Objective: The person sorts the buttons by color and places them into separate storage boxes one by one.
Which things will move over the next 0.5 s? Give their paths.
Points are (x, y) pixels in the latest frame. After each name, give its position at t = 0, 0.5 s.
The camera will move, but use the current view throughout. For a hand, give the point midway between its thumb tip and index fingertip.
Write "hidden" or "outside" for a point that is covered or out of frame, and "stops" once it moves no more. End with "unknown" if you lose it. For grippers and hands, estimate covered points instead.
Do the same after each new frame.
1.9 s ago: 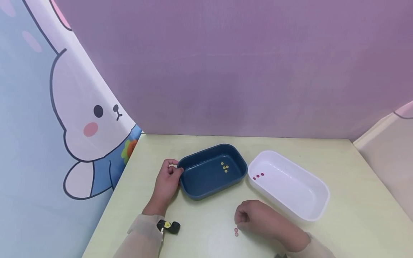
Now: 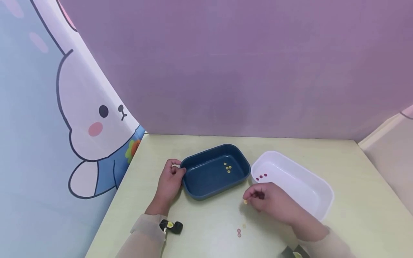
small yellow button: (245, 202) (245, 188)
right hand: (246, 201) (246, 188)

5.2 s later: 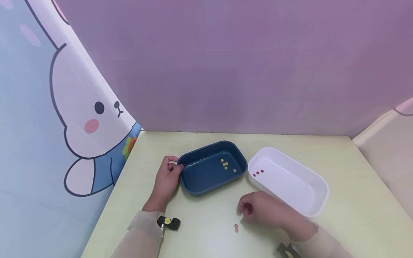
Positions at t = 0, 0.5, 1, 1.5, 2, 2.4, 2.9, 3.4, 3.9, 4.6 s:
small red button: (236, 230) (236, 230) (236, 230) (236, 230) hidden hidden hidden hidden hidden (245, 219)
right hand: (243, 216) (243, 221) (244, 222) (237, 227) (236, 226) (237, 224) (240, 223) (242, 219) (242, 220) (245, 219)

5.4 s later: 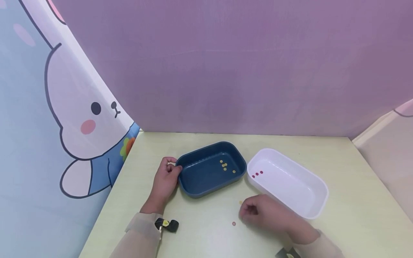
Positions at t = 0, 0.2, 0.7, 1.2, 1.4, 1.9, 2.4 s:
small red button: hidden hidden (248, 193) (262, 172) (265, 167) (265, 166) (262, 172)
right hand: (242, 217) (242, 211) (248, 194) (262, 173) (266, 168) stops

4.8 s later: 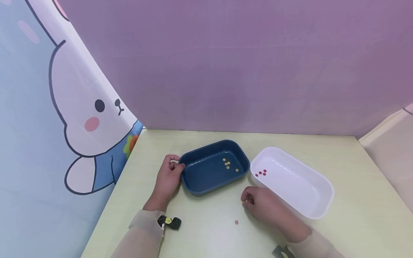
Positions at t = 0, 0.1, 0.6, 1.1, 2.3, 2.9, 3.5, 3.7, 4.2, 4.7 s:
small yellow button: (243, 201) (243, 202) hidden hidden (243, 207) (243, 202) (244, 191) (244, 186) (243, 174) (239, 164)
right hand: (243, 203) (243, 203) (246, 206) (246, 207) (243, 206) (242, 201) (243, 190) (243, 186) (242, 174) (239, 163)

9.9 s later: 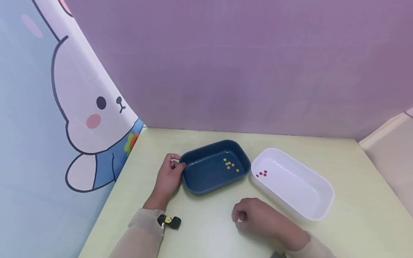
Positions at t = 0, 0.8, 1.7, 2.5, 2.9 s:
small red button: hidden hidden hidden (254, 195) (260, 185)
right hand: (237, 224) (243, 223) (242, 211) (255, 195) (260, 185)

